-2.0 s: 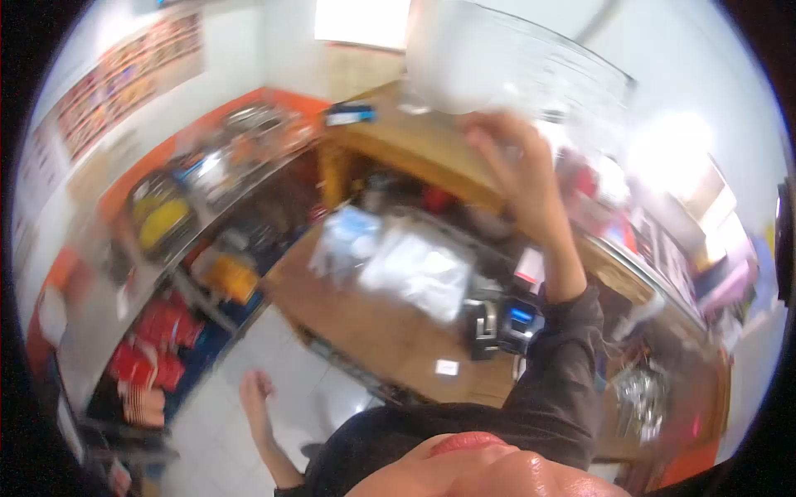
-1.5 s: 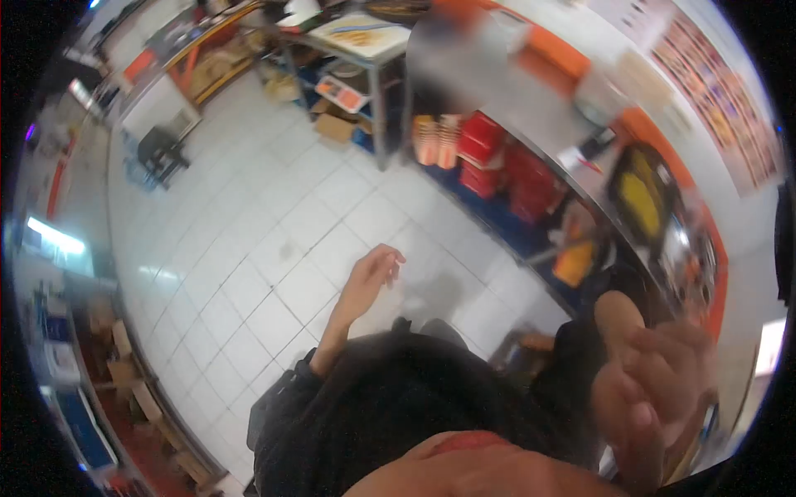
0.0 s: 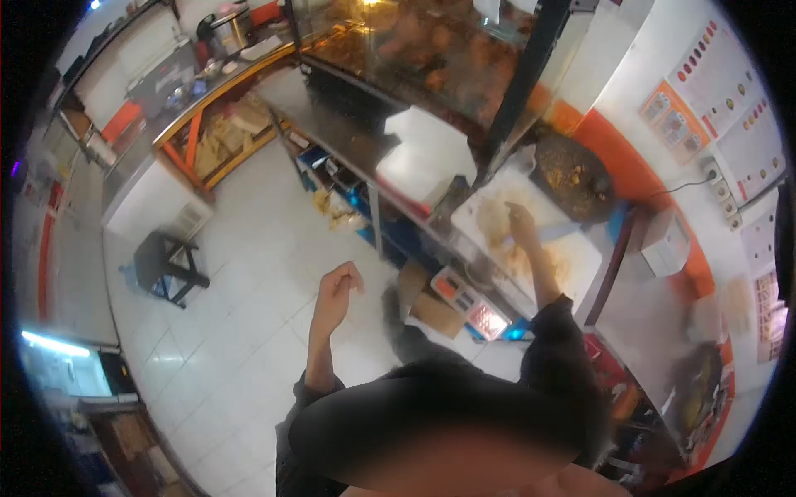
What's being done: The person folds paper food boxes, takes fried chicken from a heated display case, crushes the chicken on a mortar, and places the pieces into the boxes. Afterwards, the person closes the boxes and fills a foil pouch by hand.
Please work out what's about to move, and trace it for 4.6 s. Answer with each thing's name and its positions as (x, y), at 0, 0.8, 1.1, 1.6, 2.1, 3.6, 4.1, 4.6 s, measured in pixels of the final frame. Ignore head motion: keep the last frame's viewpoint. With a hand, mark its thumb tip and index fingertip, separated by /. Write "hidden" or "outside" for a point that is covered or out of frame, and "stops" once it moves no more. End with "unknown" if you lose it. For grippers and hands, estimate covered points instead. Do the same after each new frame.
red and white paper food box: hidden hidden hidden hidden outside outside outside (257, 175)
left hand: (350, 279)/(356, 285) outside outside outside outside outside (224, 14)/(233, 5) (243, 170)/(252, 179)
right hand: (510, 213)/(505, 203) (544, 28)/(538, 43) outside outside outside outside (227, 11)/(251, 0) (235, 178)/(242, 177)

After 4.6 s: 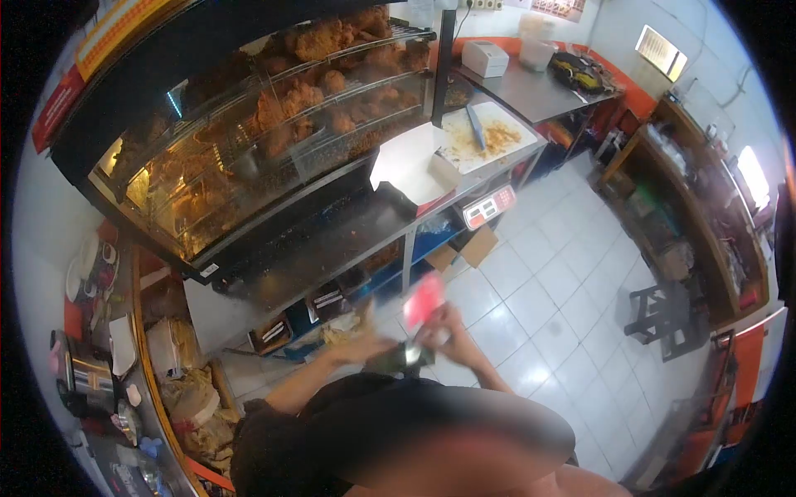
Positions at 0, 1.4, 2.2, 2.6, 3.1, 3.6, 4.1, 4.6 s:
red and white paper food box: (417, 317) (445, 279) (420, 225) (440, 197) (428, 182) (394, 209) (341, 219) (333, 221)
left hand: (393, 346)/(396, 342) (415, 307)/(403, 289) (396, 239)/(387, 219) (421, 209)/(400, 191) (422, 202)/(385, 176) (381, 222)/(347, 202) (326, 235)/(318, 238) (310, 219)/(282, 227)
right hand: (422, 342)/(426, 329) (464, 295)/(468, 275) (402, 219)/(391, 214) (427, 207)/(410, 201) (421, 198)/(403, 185) (382, 223)/(366, 231) (441, 134)/(436, 129) (438, 116)/(432, 115)

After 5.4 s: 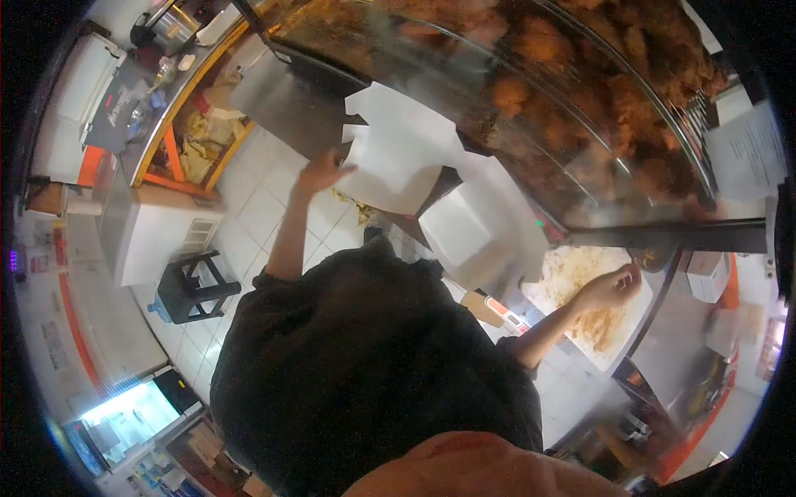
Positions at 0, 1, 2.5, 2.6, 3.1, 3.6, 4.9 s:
red and white paper food box: (396, 152) (318, 179) (336, 179) (333, 181) (340, 172) (356, 165) (344, 165)
left hand: (350, 162)/(335, 149) (286, 191)/(278, 159) (292, 203)/(291, 182) (293, 203)/(293, 184) (297, 198)/(297, 181) (305, 196)/(307, 183) (300, 193)/(303, 179)
right hand: (628, 261)/(631, 260) (295, 185)/(297, 174) (308, 197)/(311, 199) (306, 193)/(308, 195) (311, 195)/(315, 194) (322, 191)/(324, 193) (316, 187)/(322, 193)

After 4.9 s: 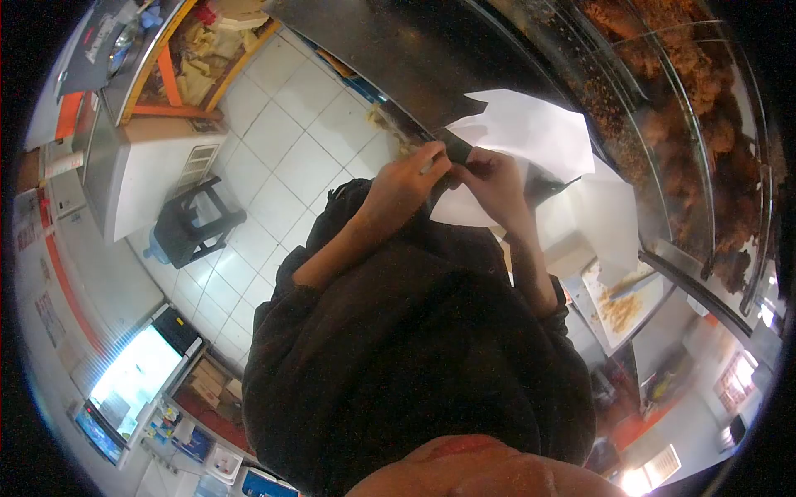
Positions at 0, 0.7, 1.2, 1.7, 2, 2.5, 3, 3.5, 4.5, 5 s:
red and white paper food box: (504, 155) (501, 156) (498, 162) (497, 159) (498, 151) (497, 163) (483, 160) (464, 189) (480, 192) (508, 144)
left hand: (433, 174)/(443, 159) (434, 169)/(434, 151) (430, 173)/(430, 146) (429, 173)/(431, 147) (434, 177)/(428, 140) (447, 190)/(434, 138) (437, 199)/(418, 142) (422, 205)/(418, 139) (428, 207)/(466, 195) (434, 93)/(447, 81)
right hand: (453, 168)/(457, 176) (450, 172)/(454, 179) (442, 170)/(432, 161) (441, 166)/(427, 160) (446, 162)/(429, 160) (441, 171)/(450, 145) (457, 142)/(455, 117) (458, 190)/(432, 171) (420, 213)/(431, 184) (456, 117)/(471, 115)

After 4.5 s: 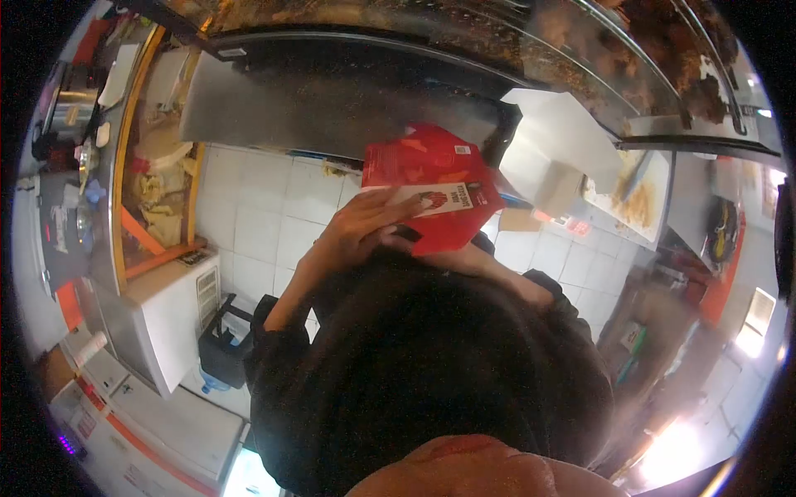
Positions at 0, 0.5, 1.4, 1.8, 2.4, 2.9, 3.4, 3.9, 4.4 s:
red and white paper food box: (433, 189) (439, 130) (441, 105) stops
left hand: (394, 230)/(417, 201) (346, 130)/(353, 113) (339, 80)/(327, 72) (404, 51)/(375, 35) outside outside (211, 77)/(220, 59) (262, 177)/(256, 161) (180, 170)/(169, 165)
right hand: (389, 239)/(385, 210) (381, 136)/(393, 126) (649, 177)/(642, 170) (631, 112)/(624, 108) (687, 211)/(684, 203) (463, 30)/(468, 35) (227, 99)/(232, 95) (147, 129)/(135, 58) unknown

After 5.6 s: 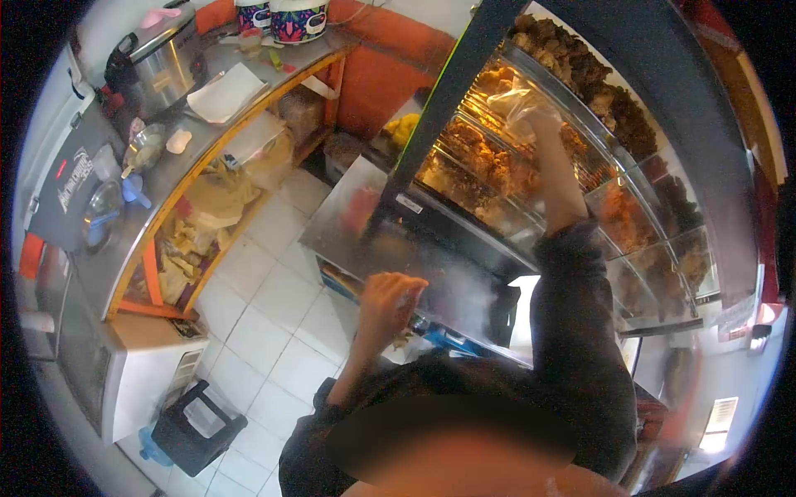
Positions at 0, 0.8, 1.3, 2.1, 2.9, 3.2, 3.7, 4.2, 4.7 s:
piece of fried chicken: hidden (494, 98) (516, 102) (591, 225) (670, 350) (670, 319) (679, 314) stops
left hand: (420, 291)/(421, 286) (422, 284)/(424, 279) (430, 296)/(432, 291) (444, 302)/(447, 299) (617, 344)/(615, 342) (628, 354)/(624, 352) (539, 413)/(524, 406) (478, 451)/(469, 442) (471, 431)/(457, 426)
right hand: (497, 108)/(514, 70) (496, 105)/(511, 73) (501, 105)/(516, 75) (597, 236)/(586, 215) (660, 342)/(659, 338) (648, 312)/(653, 306) (649, 289)/(650, 288) (669, 287)/(668, 288) (657, 291)/(657, 291)

